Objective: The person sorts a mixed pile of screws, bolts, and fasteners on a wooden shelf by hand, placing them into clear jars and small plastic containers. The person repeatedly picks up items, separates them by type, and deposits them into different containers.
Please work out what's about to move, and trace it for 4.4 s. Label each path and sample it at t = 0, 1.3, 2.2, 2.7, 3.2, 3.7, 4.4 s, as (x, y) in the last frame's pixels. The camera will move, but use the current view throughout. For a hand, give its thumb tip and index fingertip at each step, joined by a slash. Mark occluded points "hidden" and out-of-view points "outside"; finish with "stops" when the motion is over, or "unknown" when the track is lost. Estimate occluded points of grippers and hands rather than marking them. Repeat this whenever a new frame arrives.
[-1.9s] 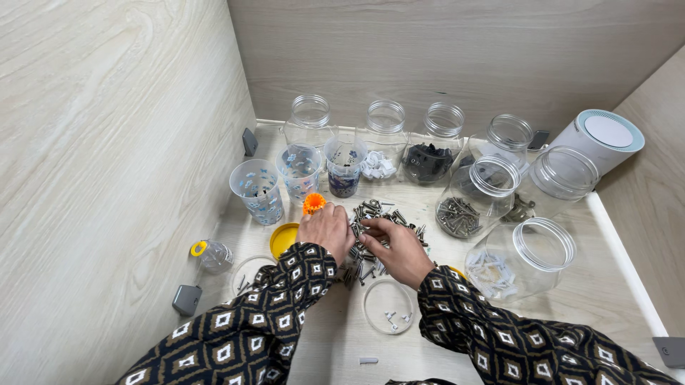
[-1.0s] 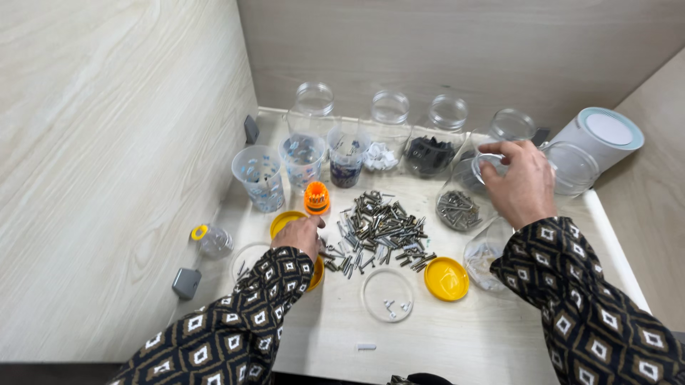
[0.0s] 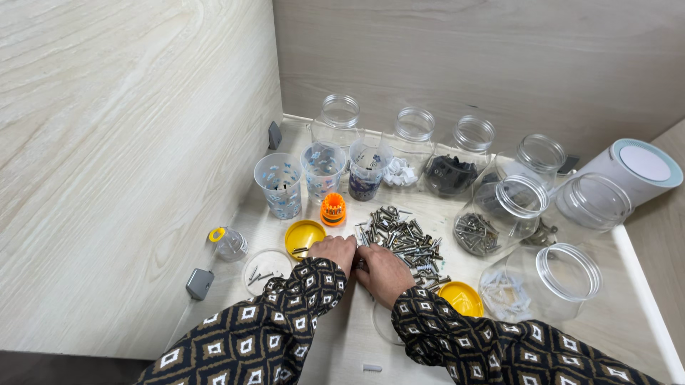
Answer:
few metal screws: (358, 261) (458, 164) (521, 193) hidden hidden hidden hidden
metal screw: hidden hidden hidden (379, 242) (402, 225) (496, 181) (515, 182)
left hand: (346, 259)/(346, 248) (349, 270)/(348, 261) (356, 272)/(345, 258) (377, 247)/(373, 245) (400, 233)/(396, 222) (356, 259)/(350, 246) (337, 255)/(336, 240)
right hand: (358, 272)/(362, 261) (457, 174)/(457, 160) (531, 198)/(527, 188) (480, 188)/(477, 175) (412, 234)/(407, 224) (503, 188)/(495, 174) (517, 188)/(512, 181)

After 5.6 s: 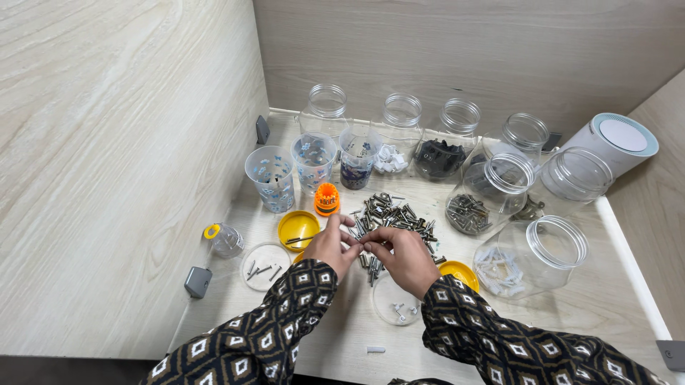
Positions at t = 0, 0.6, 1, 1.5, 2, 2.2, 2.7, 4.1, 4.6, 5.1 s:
small thin screw: (358, 240) (315, 201) (301, 185) (316, 192) (317, 197) (319, 196) (315, 203) hidden hidden hidden
small metal nut: hidden (336, 234) (336, 234) (336, 234) (336, 234) (336, 234) (336, 234) (359, 243) (366, 242) (357, 240)
left hand: (359, 247)/(351, 231) (315, 207)/(311, 206) (301, 188)/(300, 185) (314, 198)/(313, 192) (315, 203)/(316, 199) (318, 201)/(317, 198) (315, 207)/(314, 206) (357, 245)/(351, 240) (367, 253)/(366, 246) (355, 245)/(352, 238)
right hand: (368, 246)/(364, 240) (367, 256)/(365, 236) (368, 265)/(366, 243) (371, 266)/(367, 247) (370, 264)/(368, 247) (370, 265)/(368, 247) (370, 264)/(369, 246) (372, 257)/(370, 250) (368, 245)/(370, 247) (362, 243)/(364, 244)

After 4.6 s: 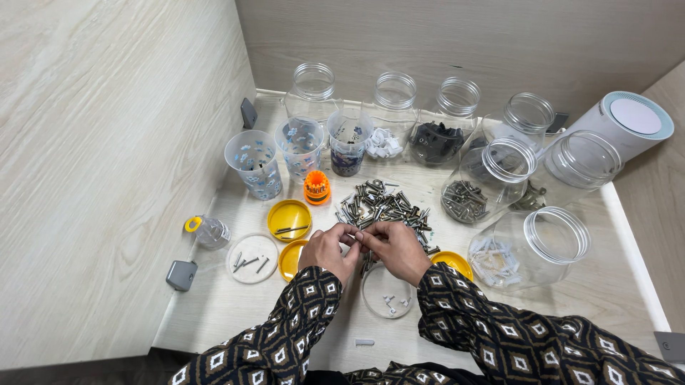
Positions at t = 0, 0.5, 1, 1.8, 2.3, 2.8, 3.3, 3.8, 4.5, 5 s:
clear round plastic lid: (387, 293) (387, 293) (387, 293) (387, 293) (387, 293) (387, 293) (387, 293) (387, 293) (387, 293) (368, 278)
small metal nut: (356, 234) (346, 232) (331, 204) (303, 136) (298, 120) (307, 84) (315, 95) hidden hidden hidden
left hand: (357, 245)/(356, 237) (344, 237)/(342, 229) (334, 207)/(326, 209) (303, 144)/(301, 136) (299, 126)/(297, 122) (307, 86)/(306, 83) (314, 98)/(312, 92) (315, 98)/(316, 88) (376, 263)/(351, 211) (372, 258)/(355, 211)
right hand: (359, 236)/(361, 238) (352, 235)/(354, 235) (351, 233)/(349, 216) (342, 230)/(339, 202) (340, 226)/(340, 203) (341, 227)/(341, 203) (342, 227)/(340, 202) (348, 225)/(347, 206) (428, 233)/(434, 208) (427, 237)/(424, 220)

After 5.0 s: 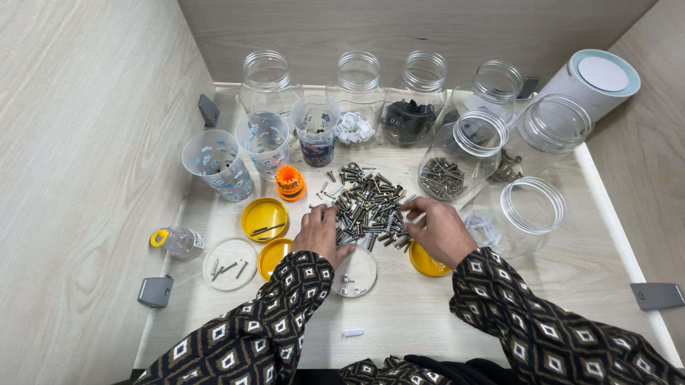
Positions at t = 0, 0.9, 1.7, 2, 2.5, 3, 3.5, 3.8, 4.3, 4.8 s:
white plastic wall plug: (407, 203) (433, 203) (529, 192) hidden hidden hidden hidden hidden hidden hidden
left hand: (353, 252)/(333, 204) (353, 253)/(335, 207) (352, 293)/(345, 234) (353, 295)/(343, 234) (351, 299)/(343, 232) (353, 299)/(347, 233) (352, 297)/(347, 235) stops
right hand: (407, 225)/(404, 208) (440, 210)/(441, 201) (532, 194)/(531, 188) (398, 238)/(398, 233) (398, 245)/(400, 239) (398, 243)/(398, 238) (426, 254)/(430, 250) (407, 230)/(410, 225) (396, 227)/(401, 225) (394, 229)/(398, 225)

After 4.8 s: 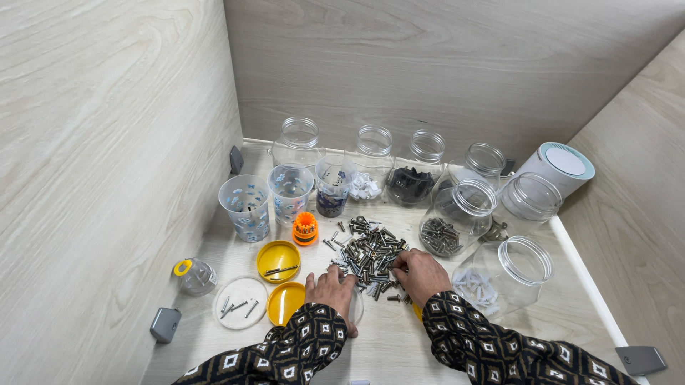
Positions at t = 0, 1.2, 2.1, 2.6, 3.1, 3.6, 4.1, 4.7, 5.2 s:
short metal bolt: (392, 267) (428, 304) hidden hidden hidden (427, 303) stops
metal screw: hidden hidden hidden (384, 263) (370, 244) (468, 188) hidden hidden hidden
left hand: (353, 339)/(349, 281) (383, 302)/(365, 252) (368, 276)/(366, 269) (376, 271)/(376, 266) (372, 251)/(372, 239) (355, 264)/(356, 252) (358, 256)/(344, 229) (366, 242)/(361, 219) (365, 253)/(360, 227)
right hand: (396, 273)/(399, 270) (434, 310)/(434, 303) (399, 278)/(398, 266) (387, 273)/(387, 258) (381, 255)/(379, 247) (475, 192)/(472, 187) (471, 197)/(469, 192) (384, 238)/(388, 223) (369, 223)/(369, 220)

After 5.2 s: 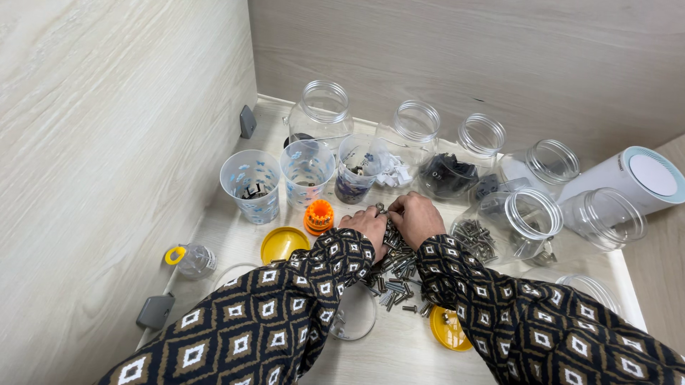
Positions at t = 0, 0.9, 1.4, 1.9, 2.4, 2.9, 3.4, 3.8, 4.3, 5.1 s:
small thin nail: hidden (370, 238) (308, 204) (308, 205) (312, 206) (315, 206) (317, 207) hidden hidden hidden
left hand: (384, 251)/(381, 219) (374, 250)/(376, 233) (305, 209)/(305, 203) (305, 209)/(306, 202) (310, 212)/(310, 204) (312, 213)/(311, 205) (314, 211)/(313, 204) (324, 207)/(323, 200) (341, 209)/(338, 196) (335, 219)/(327, 188)
right hand: (393, 216)/(393, 211) (378, 243)/(380, 238) (377, 299)/(380, 277) (381, 316)/(379, 294) (382, 317)/(380, 296) (384, 314)/(382, 296) (383, 298)/(380, 283) (366, 244)/(366, 223) (349, 207)/(350, 197) (339, 208)/(339, 199)

